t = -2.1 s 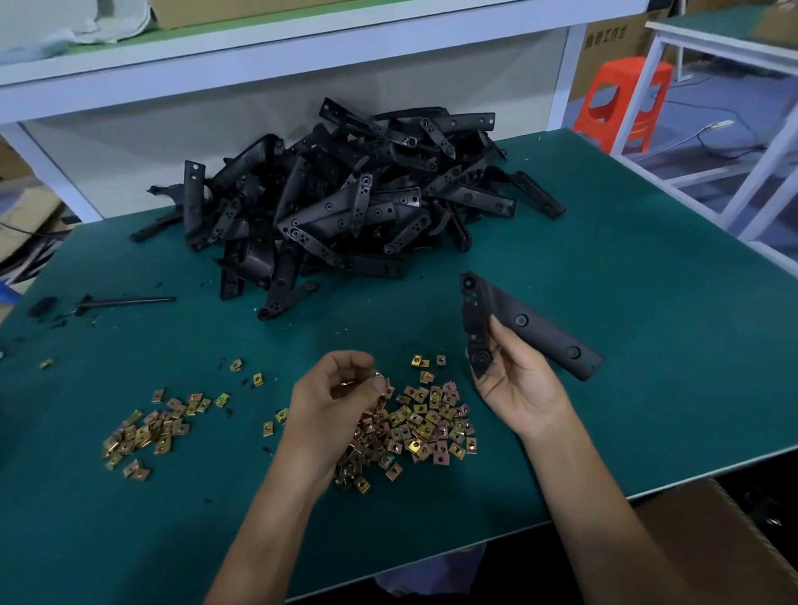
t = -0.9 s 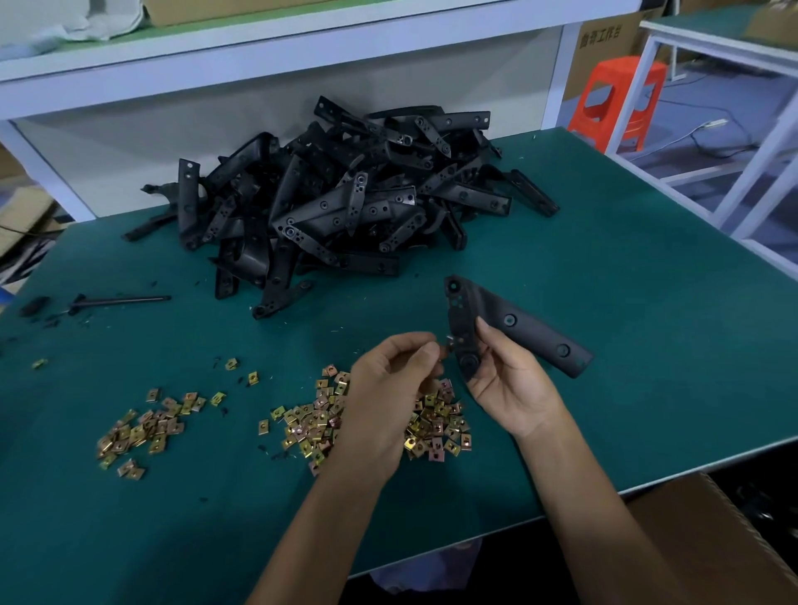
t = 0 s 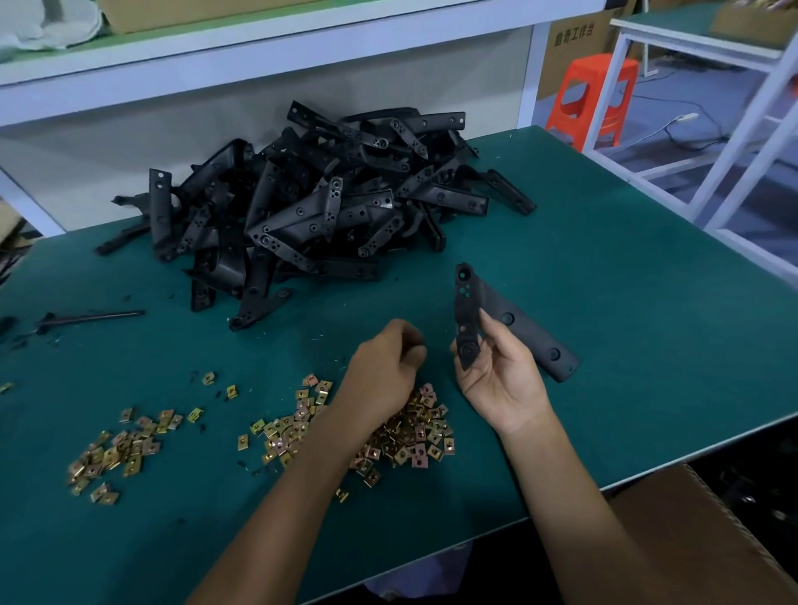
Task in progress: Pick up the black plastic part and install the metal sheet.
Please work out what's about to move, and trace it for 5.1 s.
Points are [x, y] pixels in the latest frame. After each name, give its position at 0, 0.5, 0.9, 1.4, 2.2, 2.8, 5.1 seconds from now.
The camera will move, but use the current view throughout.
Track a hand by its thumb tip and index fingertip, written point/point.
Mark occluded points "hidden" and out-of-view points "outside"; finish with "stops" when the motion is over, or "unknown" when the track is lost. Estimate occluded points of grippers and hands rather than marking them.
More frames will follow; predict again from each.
black angled plastic part: [504, 318] [493, 320] [490, 320] [489, 320] [521, 323] [504, 320] hidden
small brass metal clip: [435, 340] [440, 336] [438, 334] [455, 326] [480, 314] [463, 321] hidden
left hand: [421, 344]/[421, 337] [431, 328]/[441, 344] [429, 323]/[442, 341] [432, 323]/[441, 335] [394, 349]/[392, 333] [394, 372]/[390, 365] [439, 367]/[445, 349]
right hand: [475, 315]/[465, 308] [464, 318]/[446, 315] [459, 318]/[438, 315] [457, 320]/[442, 317] [486, 310]/[477, 306] [473, 313]/[458, 308] outside

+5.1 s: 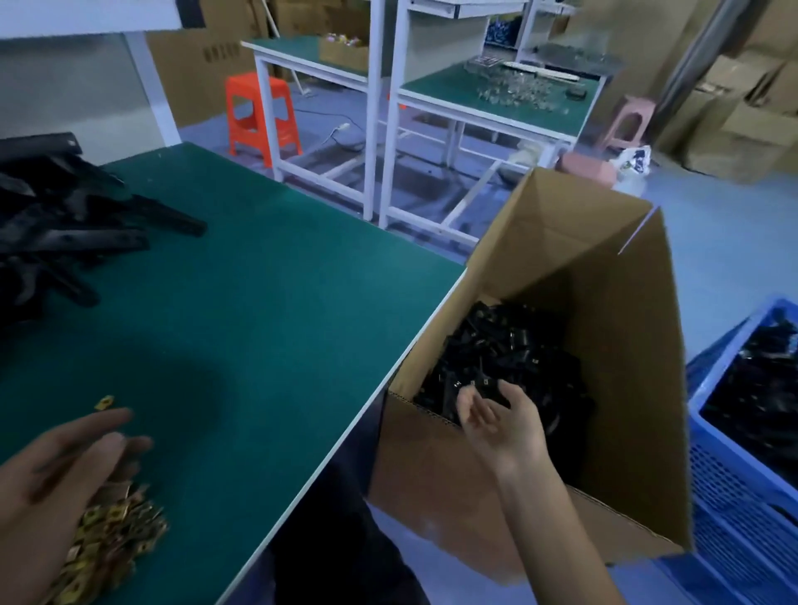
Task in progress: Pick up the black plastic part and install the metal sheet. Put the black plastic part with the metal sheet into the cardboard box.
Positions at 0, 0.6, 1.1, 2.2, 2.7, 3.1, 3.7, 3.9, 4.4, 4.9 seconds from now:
black angled plastic part: [87, 241] [87, 241] [61, 255] [24, 355] [76, 359] [254, 313] [205, 359] [181, 389] [176, 402] [154, 407]
small brass metal clip: [105, 403] [105, 403] [105, 403] [105, 403] [105, 403] [99, 405] [82, 436] [75, 449] [53, 490] [65, 477]
left hand: [121, 446]/[129, 419] outside outside outside outside [100, 406]/[97, 389] outside/[5, 453] outside [47, 504]/[52, 480] [55, 488]/[24, 461]
right hand: [487, 380]/[472, 390] [105, 309]/[107, 296] [64, 292]/[79, 298] [51, 336]/[54, 345] [92, 380]/[73, 372] [224, 295]/[201, 331] [135, 372]/[82, 394] [70, 424]/[48, 403] [84, 443]/[43, 404] [38, 455]/[24, 407]

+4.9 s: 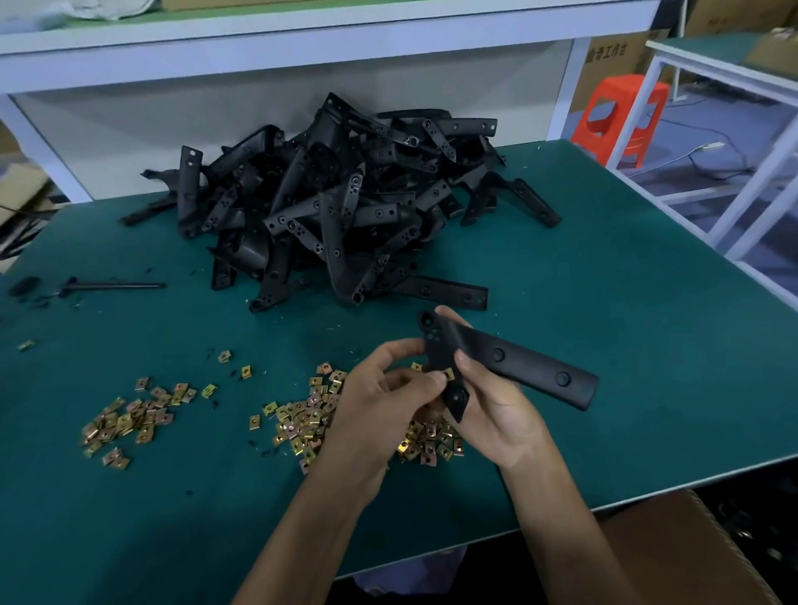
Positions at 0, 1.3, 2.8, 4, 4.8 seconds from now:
black angled plastic part: [499, 358] [508, 359] [484, 366] hidden hidden
black angled plastic part: [435, 291] [435, 291] [435, 291] [435, 291] [468, 303]
small brass metal clip: [448, 374] [454, 373] [436, 398] hidden hidden
left hand: [442, 378]/[436, 349] [409, 344]/[424, 335] [424, 354]/[423, 320] [416, 380]/[435, 373] [416, 337]/[423, 316]
right hand: [449, 352]/[434, 311] [461, 346]/[452, 310] [429, 361]/[413, 330] [496, 331]/[497, 308] [534, 330]/[514, 309]

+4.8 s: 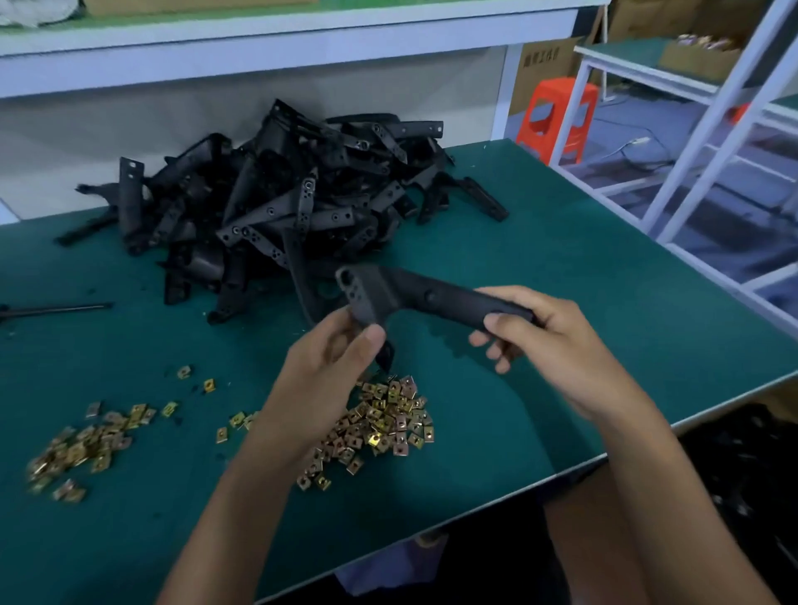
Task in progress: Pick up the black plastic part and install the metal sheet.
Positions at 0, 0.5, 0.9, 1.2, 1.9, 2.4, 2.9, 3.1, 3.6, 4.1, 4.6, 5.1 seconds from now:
black angled plastic part: [426, 297] [478, 323] [475, 332] [468, 331] [461, 333] [463, 332] [465, 333] [461, 334] [436, 376] stops
small brass metal clip: hidden hidden hidden [381, 377] [362, 376] [351, 369] [352, 373] [354, 368] [397, 334] [398, 345] [361, 334] [393, 357]
left hand: [376, 331]/[383, 311] [398, 368]/[399, 354] [412, 385]/[409, 381] [378, 381]/[390, 371] [362, 378]/[358, 367] [348, 375]/[345, 366] [354, 377]/[350, 368] [343, 372]/[351, 355] [388, 332]/[392, 322] [390, 346]/[398, 335] [356, 334]/[364, 318] [394, 365]/[395, 357]
right hand: [487, 315]/[467, 298] [459, 299]/[442, 285] [462, 309]/[441, 298] [455, 311]/[433, 300] [450, 313]/[426, 302] [450, 314]/[426, 302] [451, 313]/[427, 302] [452, 309]/[424, 303] [398, 351]/[392, 338] [399, 349]/[404, 350] [397, 354]/[411, 359] [395, 356]/[398, 362]

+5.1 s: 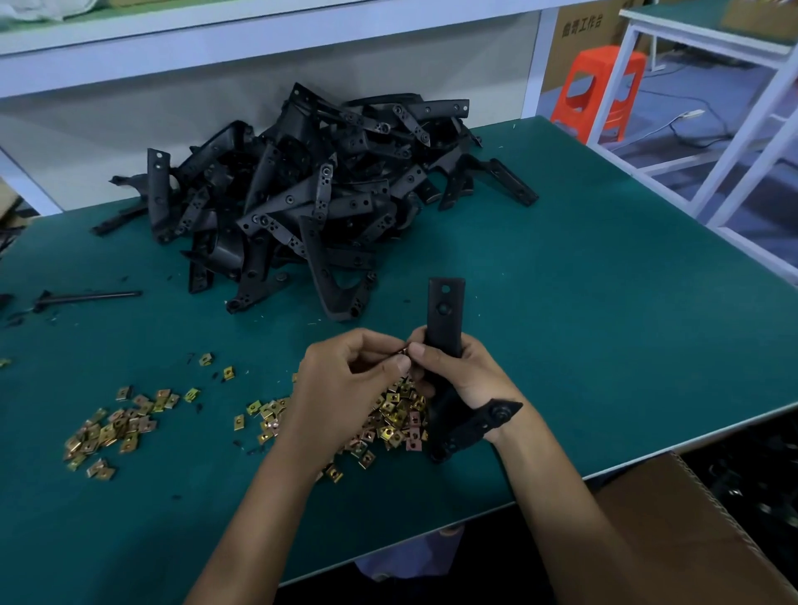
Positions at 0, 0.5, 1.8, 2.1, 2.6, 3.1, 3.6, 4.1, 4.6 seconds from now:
black angled plastic part: [446, 368] [446, 368] [459, 312] [456, 312] [456, 315] [486, 308] [471, 311] stops
small brass metal clip: [405, 351] [400, 351] [418, 366] [420, 358] [420, 357] [452, 336] [442, 346] [441, 350] [437, 350]
left hand: [406, 359]/[407, 350] [394, 355]/[400, 344] [415, 373]/[420, 361] [417, 366]/[418, 355] [419, 364]/[416, 343] [348, 331]/[355, 325] [384, 342]/[384, 338] [402, 334]/[403, 324] [402, 326]/[397, 308]
right hand: [407, 349]/[410, 356] [398, 357]/[401, 348] [467, 307]/[459, 282] [463, 311]/[456, 288] [451, 316]/[457, 292] [486, 303]/[486, 278] [475, 309]/[471, 283] [471, 310]/[468, 285] [468, 310]/[466, 286]

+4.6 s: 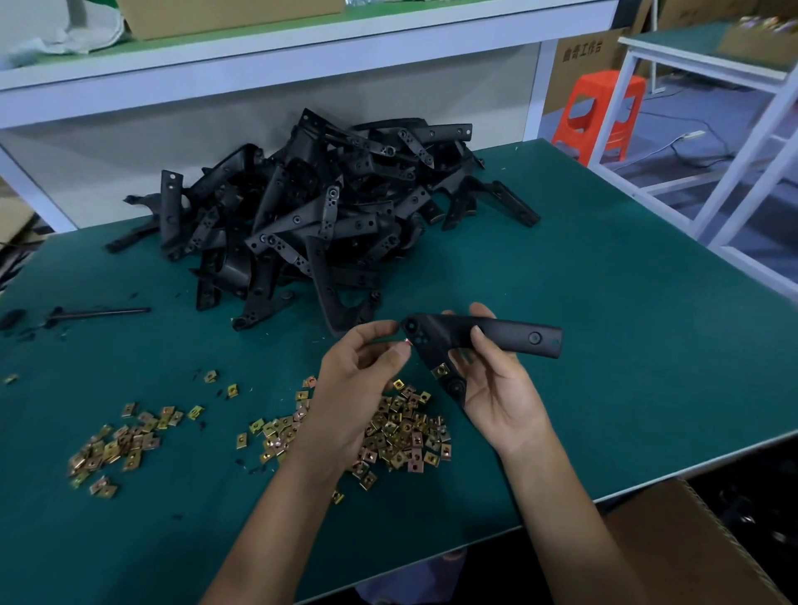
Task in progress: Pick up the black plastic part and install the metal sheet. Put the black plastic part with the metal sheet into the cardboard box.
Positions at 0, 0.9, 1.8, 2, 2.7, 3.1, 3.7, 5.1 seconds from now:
black angled plastic part: [469, 333] [449, 342] outside hidden hidden hidden hidden hidden
black angled plastic part: [324, 291] [324, 291] [324, 291] [324, 291] [334, 293] [370, 302] [473, 314] [453, 340]
small brass metal clip: [440, 371] [425, 388] hidden hidden hidden hidden hidden hidden
left hand: [405, 347]/[401, 328] [398, 363]/[384, 330] [515, 443]/[535, 433] [486, 440]/[503, 434] [343, 421]/[355, 415] [354, 377]/[355, 358] [367, 367]/[368, 361] [383, 380]/[387, 369]
right hand: [471, 331]/[469, 306] [445, 344]/[442, 320] outside outside [332, 311]/[344, 309] [351, 348]/[374, 339] [423, 321]/[417, 311] [400, 368]/[396, 357]

